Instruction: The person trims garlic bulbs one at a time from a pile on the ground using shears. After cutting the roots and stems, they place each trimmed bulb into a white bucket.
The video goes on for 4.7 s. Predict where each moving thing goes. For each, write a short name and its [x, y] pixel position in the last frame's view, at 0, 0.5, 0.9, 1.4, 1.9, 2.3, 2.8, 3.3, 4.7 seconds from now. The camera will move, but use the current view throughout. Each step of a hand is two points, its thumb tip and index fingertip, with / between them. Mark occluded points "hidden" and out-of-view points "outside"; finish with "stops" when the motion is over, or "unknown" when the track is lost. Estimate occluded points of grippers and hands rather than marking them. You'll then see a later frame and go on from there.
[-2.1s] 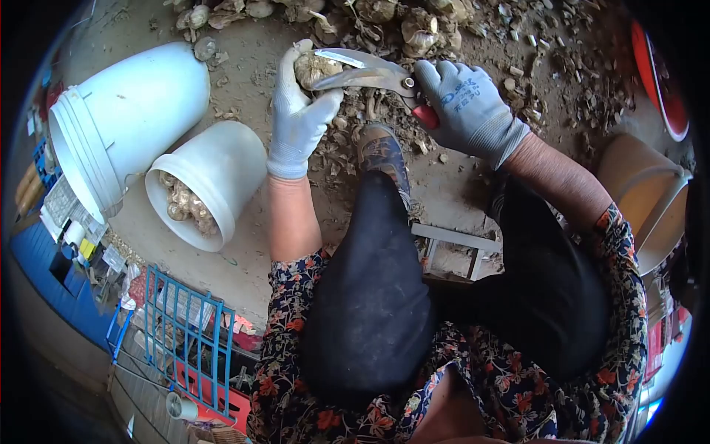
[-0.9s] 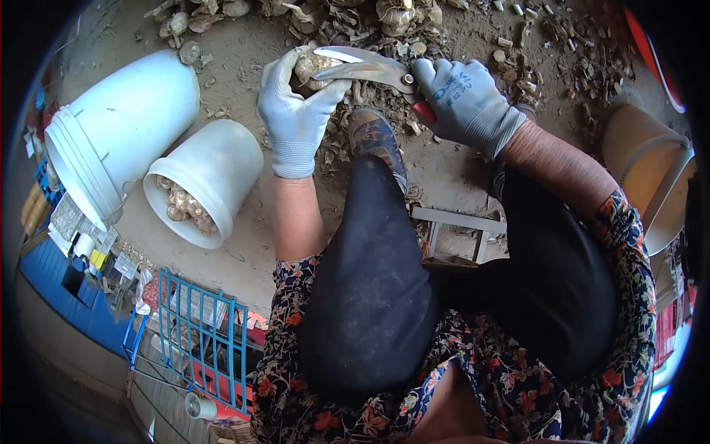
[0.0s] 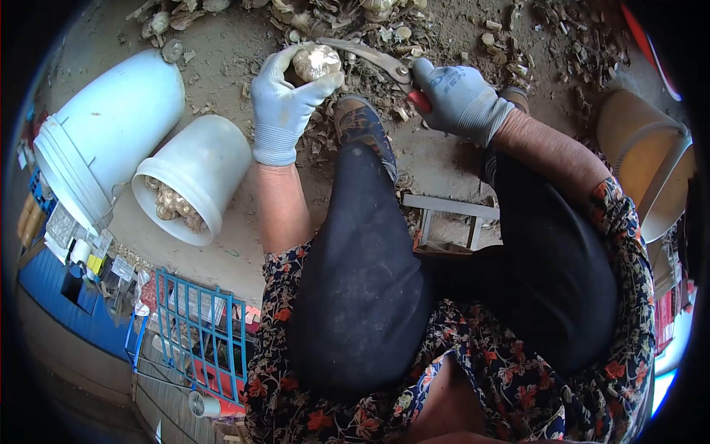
red-handled shears: [397, 71] [413, 62] [391, 88] [431, 84] [423, 67] [407, 48] [410, 56] [399, 57] [448, 82]
garlic bulb: [316, 63] [292, 59] [308, 62] hidden hidden hidden hidden hidden hidden
garlic bulb: hidden hidden hidden [283, 7] [284, 4] [279, 16] [293, 37] [315, 47] [149, 186]
left hand: [339, 76]/[315, 51] [304, 70]/[287, 45] [335, 71]/[301, 49] [129, 200]/[109, 219] [309, 13]/[271, 14] [302, 18]/[270, 12] [305, 55]/[284, 21] [345, 66]/[306, 22] [334, 35]/[311, 20]
right hand: [412, 98]/[426, 80] [412, 103]/[427, 89] [384, 122]/[403, 129] [429, 115]/[446, 124] [424, 102]/[441, 100] [414, 74]/[429, 55] [409, 89]/[422, 73] [414, 82]/[428, 53] [457, 112]/[468, 95]

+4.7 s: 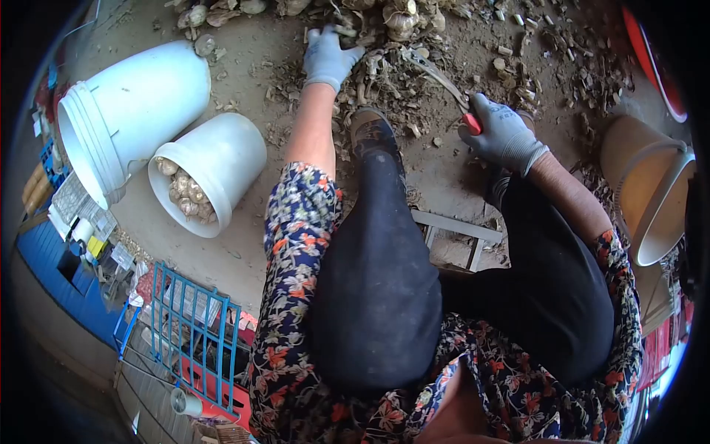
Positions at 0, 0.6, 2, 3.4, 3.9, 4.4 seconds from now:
red-handled shears: [459, 101] [436, 103] [422, 94] [428, 93] [426, 114] [433, 99]
garlic bulb: [337, 31] [320, 63] [346, 62] [364, 67] [364, 69] [363, 91]
left hand: [357, 50]/[338, 34] [342, 66]/[317, 54] [367, 86]/[333, 46] [388, 86]/[362, 55] [383, 84]/[362, 63] [368, 100]/[362, 67]
right hand: [465, 130]/[477, 114] [445, 125]/[456, 109] [430, 123]/[447, 99] [434, 119]/[449, 95] [422, 150]/[432, 128] [426, 131]/[438, 121]

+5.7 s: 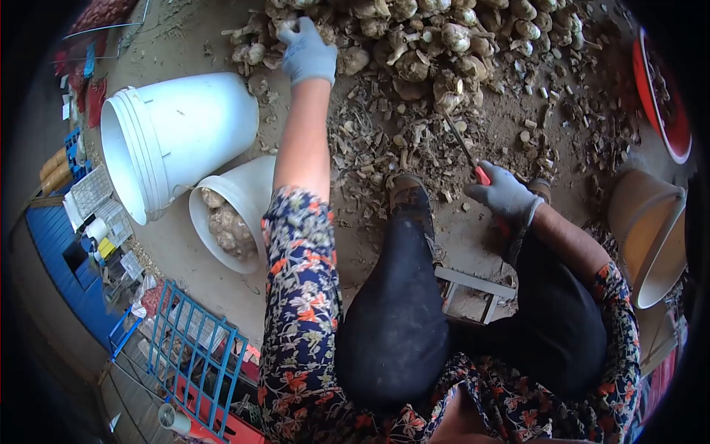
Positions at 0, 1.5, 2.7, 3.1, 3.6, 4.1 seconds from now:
red-handled shears: [470, 160] [460, 149] [506, 163] [495, 177] [499, 192] [496, 172]
garlic bulb: [291, 27] [396, 129] [444, 118] [446, 140] [443, 134] [444, 151]
left hand: [332, 43]/[305, 29] [420, 148]/[397, 108] [458, 136]/[439, 100] [464, 157]/[448, 118] [445, 153]/[432, 111] [458, 173]/[448, 127]
right hand: [468, 191]/[480, 178] [475, 171]/[483, 148] [511, 185]/[521, 173] [494, 204]/[503, 184] [495, 221]/[504, 203] [504, 198]/[514, 169]

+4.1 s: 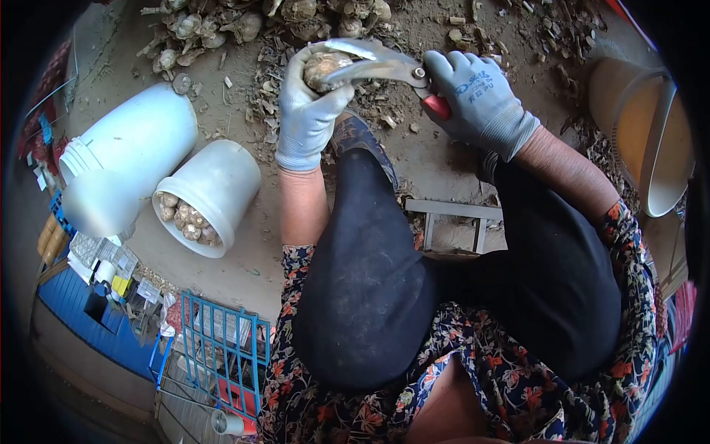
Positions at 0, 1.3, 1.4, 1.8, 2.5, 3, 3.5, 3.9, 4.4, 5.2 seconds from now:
red-handled shears: [410, 72] [450, 85] [447, 83] [428, 78] [426, 91] [446, 80] [420, 74] [421, 84] [413, 94] [437, 95]
garlic bulb: [326, 70] [245, 82] hidden hidden hidden hidden hidden hidden hidden hidden
garlic bulb: [351, 27] [351, 27] [351, 27] [359, 50] [352, 69] [349, 62] [343, 70] [346, 85] [339, 115] hidden
left hand: [349, 86]/[325, 44] [259, 81]/[251, 73] [359, 37]/[332, 32] [379, 57]/[362, 48] [369, 75]/[364, 68] [360, 81]/[346, 45] [362, 89]/[333, 45] [353, 102]/[347, 58] [357, 124]/[350, 77] [277, 37]/[260, 35]
right hand: [432, 99]/[432, 62] [460, 107]/[470, 96] [458, 106]/[470, 97] [441, 100]/[449, 83] [439, 114]/[447, 92] [451, 109]/[460, 95] [435, 95]/[443, 70] [449, 106]/[447, 80] [425, 114]/[433, 89] [448, 114]/[459, 101]

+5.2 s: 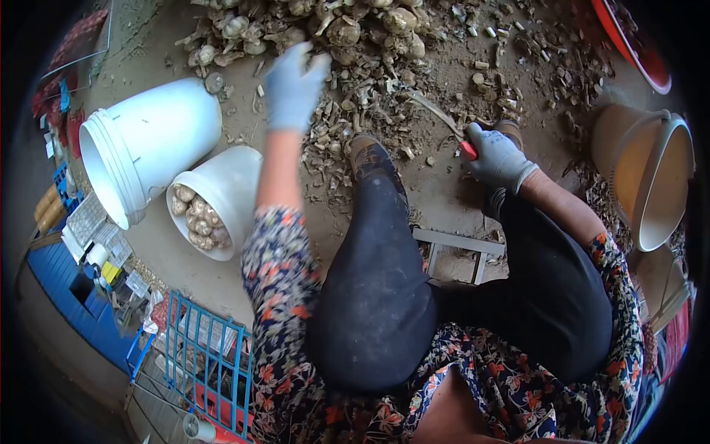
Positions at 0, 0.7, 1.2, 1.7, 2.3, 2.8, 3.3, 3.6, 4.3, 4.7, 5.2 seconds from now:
red-handled shears: [457, 133] [433, 125] [422, 122] [438, 110] [432, 100] [430, 115] [439, 126] [430, 126] [460, 140] [466, 123] [460, 73]
garlic bulb: hidden [344, 68] [353, 75] [354, 77] [361, 94] [369, 103] [380, 117] [389, 131] hidden hidden hidden
garlic bulb: hidden hidden hidden hidden hidden hidden hidden hidden hidden outside [389, 41]
left hand: [326, 58]/[309, 52] [365, 84]/[320, 54] [379, 94]/[330, 57] [381, 94]/[333, 60] [384, 113]/[357, 70] [393, 117]/[362, 82] [401, 137]/[386, 105] [408, 155]/[400, 115] [176, 178]/[156, 170] [387, 7]/outside [406, 58]/[377, 29]
right hand: [465, 151]/[475, 141] [433, 161]/[437, 170] [419, 152]/[425, 165] [429, 132]/[438, 146] [450, 114]/[449, 76] [442, 138]/[450, 117] [453, 145]/[454, 117] [441, 143]/[451, 124] [467, 159]/[476, 150] [468, 148]/[478, 139] [463, 92]/[476, 86]

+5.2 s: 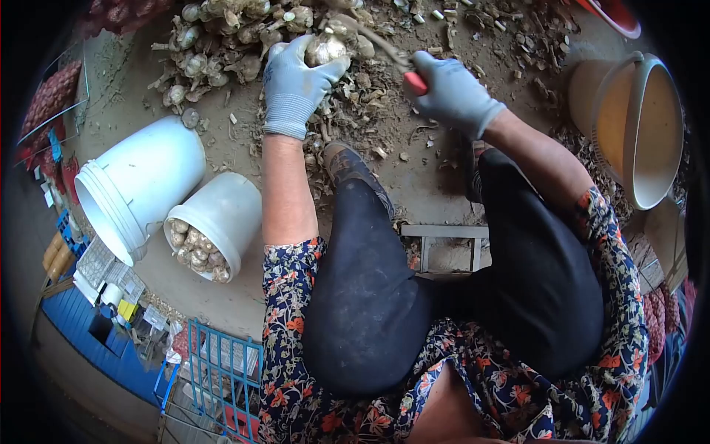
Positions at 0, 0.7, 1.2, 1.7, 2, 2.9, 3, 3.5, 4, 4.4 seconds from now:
red-handled shears: [402, 64] [389, 90] [393, 101] [392, 118] [410, 122] [434, 102] [432, 104] [398, 94] [400, 107] [405, 113]
garlic bulb: [326, 51] [314, 88] [317, 97] [333, 125] [260, 188] hidden hidden hidden hidden hidden
garlic bulb: hidden hidden hidden hidden hidden [325, 35] [311, 52] [330, 87] [333, 108] [345, 114]
left hand: [345, 63]/[313, 43] [318, 104]/[314, 69] [332, 113]/[322, 81] [345, 136]/[348, 112] [279, 195]/[251, 172] [336, 39]/[317, 32] [331, 51]/[311, 37] [355, 101]/[327, 61] [350, 129]/[339, 85] [356, 130]/[349, 93]
right hand: [408, 83]/[421, 74] [405, 111]/[412, 83] [415, 118]/[417, 97] [408, 133]/[405, 112] [412, 149]/[421, 133] [429, 129]/[445, 121] [431, 130]/[446, 121] [421, 117]/[421, 88] [424, 123]/[421, 100] [423, 130]/[427, 115]

